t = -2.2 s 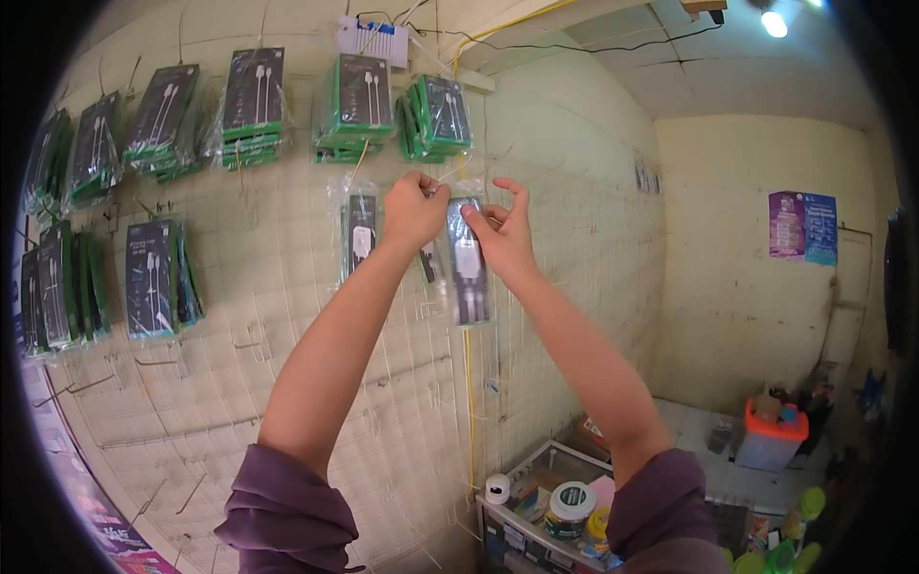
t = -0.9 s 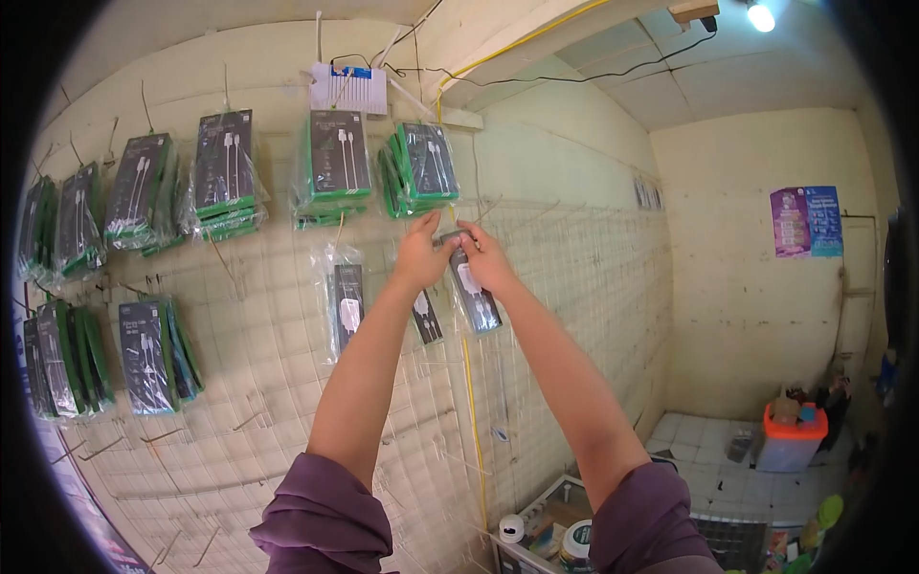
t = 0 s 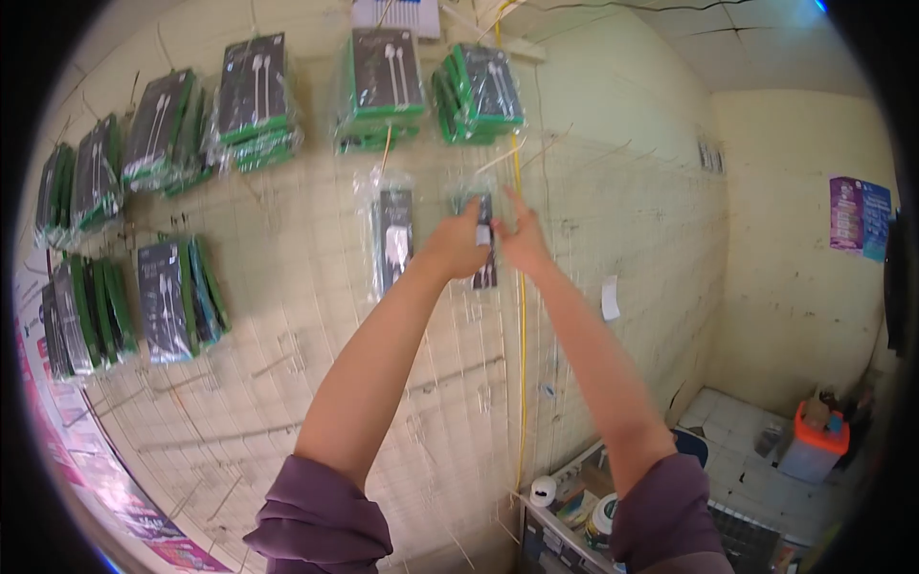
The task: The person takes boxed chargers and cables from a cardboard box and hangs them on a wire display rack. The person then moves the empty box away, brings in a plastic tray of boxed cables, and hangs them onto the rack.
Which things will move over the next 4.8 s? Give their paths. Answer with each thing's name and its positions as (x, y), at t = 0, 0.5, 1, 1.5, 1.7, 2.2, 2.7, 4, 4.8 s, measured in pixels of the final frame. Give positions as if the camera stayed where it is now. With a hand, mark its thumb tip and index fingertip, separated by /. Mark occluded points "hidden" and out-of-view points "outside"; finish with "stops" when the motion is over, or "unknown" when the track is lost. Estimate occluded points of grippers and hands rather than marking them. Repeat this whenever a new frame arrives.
black and green charger box in plastic bag: hidden hidden hidden hidden hidden outside outside (371, 551) (533, 299)
left hand: (485, 252)/(467, 198) (398, 537)/(385, 520) outside unknown
right hand: (496, 221)/(507, 185) (444, 500)/(440, 474) outside outside unknown

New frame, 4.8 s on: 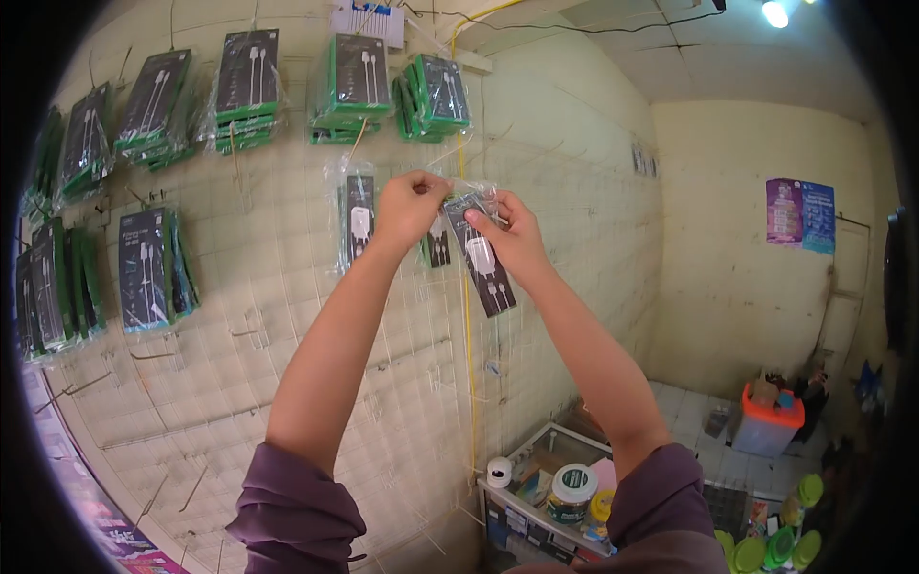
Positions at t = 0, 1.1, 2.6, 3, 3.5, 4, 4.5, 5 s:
black and green charger box in plastic bag: (481, 255) (471, 210) hidden hidden hidden hidden hidden (443, 218)
black and green cable box: hidden hidden hidden hidden hidden outside outside (277, 560)
left hand: (449, 187)/(443, 192) (442, 173)/(441, 146) outside unknown
right hand: (468, 216)/(475, 197) (460, 173)/(456, 154) outside/(246, 561) unknown

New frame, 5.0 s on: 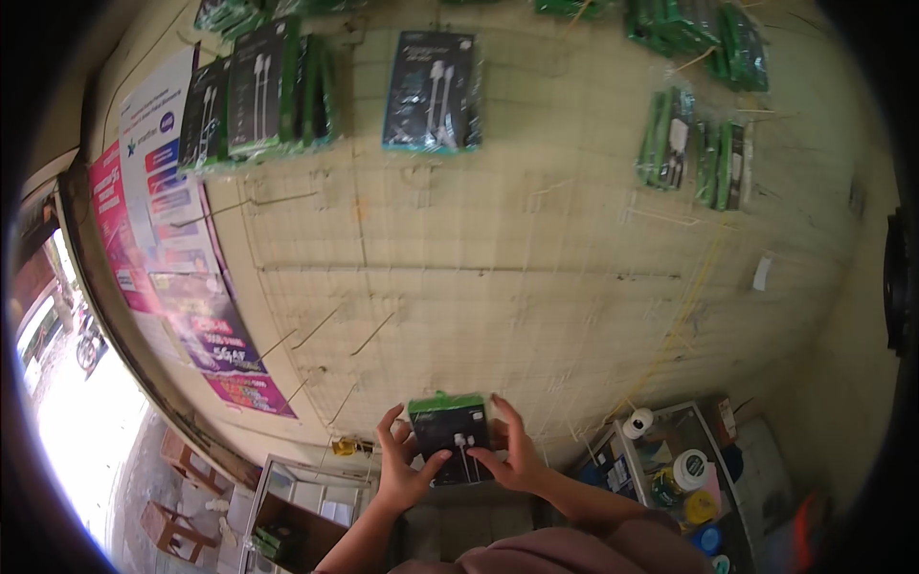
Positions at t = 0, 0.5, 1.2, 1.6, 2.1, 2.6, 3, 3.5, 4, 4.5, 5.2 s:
black and green cable box: (451, 438) (633, 210) (587, 63) (556, 101) (545, 113) stops
black and green cable box: outside outside outside outside outside outside outside (330, 571) (330, 546) (344, 498) (523, 366)
left hand: (447, 452)/(402, 408) (586, 255)/(576, 159) (573, 77)/(558, 25) (541, 119)/(538, 74) (545, 207)/(521, 181) (339, 507)/(329, 497) outside (332, 569)/outside (334, 557)/(316, 554) (334, 506)/(318, 495) (530, 425)/(468, 355)
right hand: (471, 452)/(486, 402) (663, 218)/(667, 171) (613, 60)/(605, 30) (562, 105)/(574, 66) (605, 204)/(613, 178) (286, 496)/(276, 476) (328, 572)/(319, 569) (326, 564)/(299, 563) (326, 540)/(314, 534) (337, 482)/(336, 466) (554, 399)/(560, 371)

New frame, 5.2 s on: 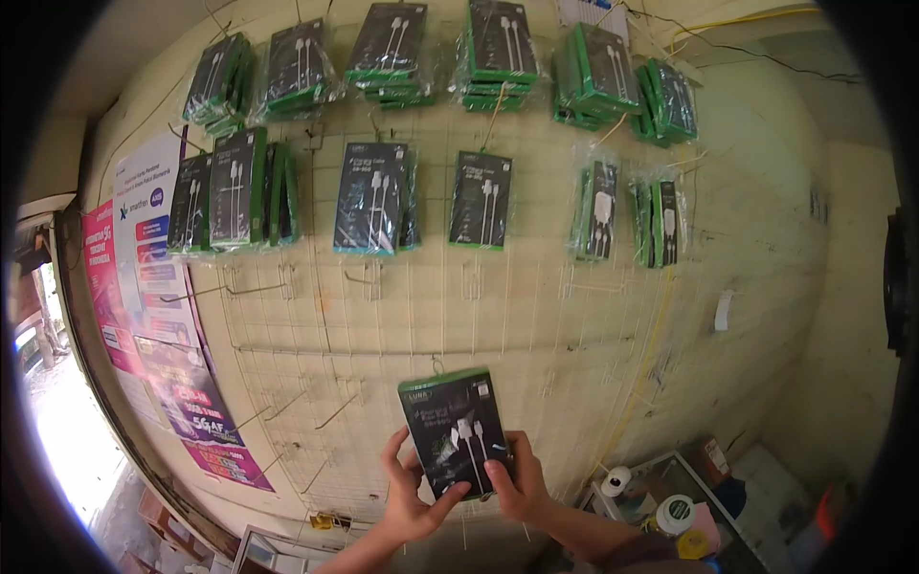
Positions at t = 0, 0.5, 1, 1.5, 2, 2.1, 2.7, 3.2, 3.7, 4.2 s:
black and green cable box: (458, 433) (533, 193) (511, 147) (486, 192) (479, 208) stops
black and green cable box: outside outside outside outside outside outside outside outside outside (287, 511)
left hand: (465, 483)/(404, 423) (510, 242)/(472, 158) (497, 180)/(464, 120) (466, 227)/(445, 180) (399, 451)/(396, 443) (381, 483)/(377, 476) outside outside outside (298, 530)/(281, 515)
right hand: (485, 460)/(493, 436) (551, 224)/(541, 231) (526, 167)/(522, 181) (499, 209)/(501, 217) (448, 431)/(462, 410) (406, 469)/(415, 449) outside outside outside (296, 508)/(297, 496)

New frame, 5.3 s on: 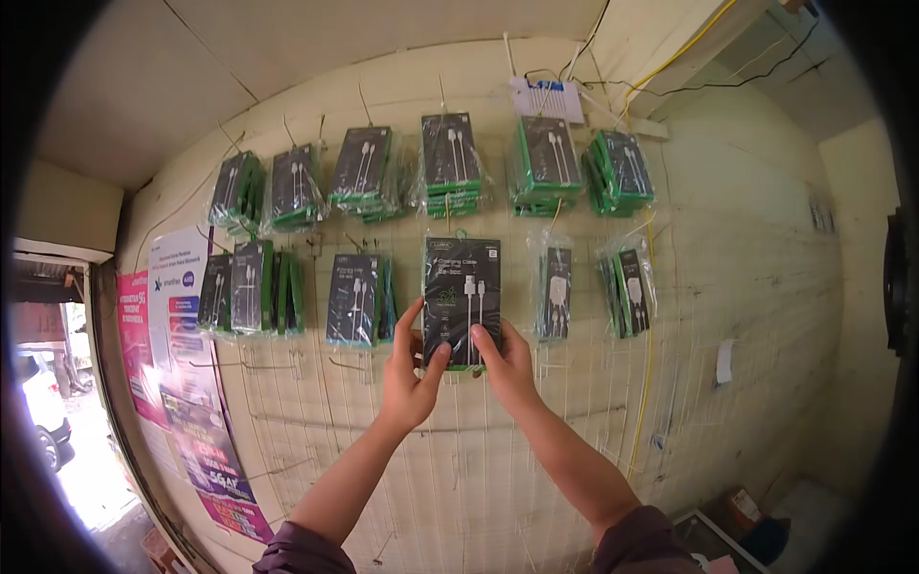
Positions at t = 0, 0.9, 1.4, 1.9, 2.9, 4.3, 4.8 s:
black and green cable box: (462, 303) (444, 257) (448, 290) (438, 290) hidden hidden hidden
left hand: (444, 350)/(416, 301) (431, 295)/(411, 257) (433, 326)/(421, 289) (394, 399)/(397, 376) outside outside outside
right hand: (473, 329)/(471, 335) (455, 276)/(460, 282) (462, 305)/(468, 315) (468, 372)/(493, 355) outside outside outside

